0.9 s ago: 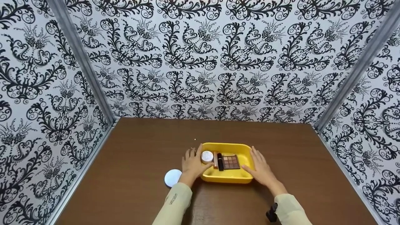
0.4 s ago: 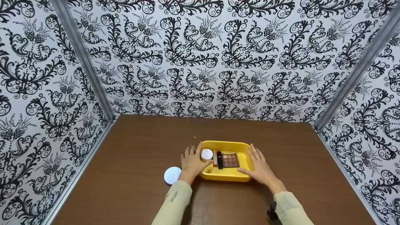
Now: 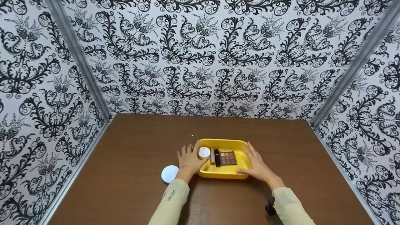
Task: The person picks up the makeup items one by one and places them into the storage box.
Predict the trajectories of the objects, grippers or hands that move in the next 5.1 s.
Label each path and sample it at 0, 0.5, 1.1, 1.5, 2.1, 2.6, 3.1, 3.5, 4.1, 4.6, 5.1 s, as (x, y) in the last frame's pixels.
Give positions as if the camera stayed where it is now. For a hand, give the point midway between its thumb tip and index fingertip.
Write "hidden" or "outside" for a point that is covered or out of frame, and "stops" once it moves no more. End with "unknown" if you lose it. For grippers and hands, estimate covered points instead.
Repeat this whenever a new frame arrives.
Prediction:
round pale blue compact: (170, 174) (170, 174) (170, 174) (172, 174) (173, 174) (175, 169) (180, 161) (189, 157) (211, 156) (224, 162) (231, 164)
left hand: (205, 150) (196, 145) (179, 164) (177, 174) (176, 175) (179, 171) (183, 162) (193, 158) (214, 158) (227, 165) (239, 171)

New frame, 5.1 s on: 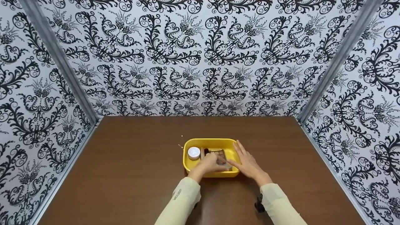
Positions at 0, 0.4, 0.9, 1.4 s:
round pale blue compact: (221, 162) (224, 164) (228, 166) (230, 166)

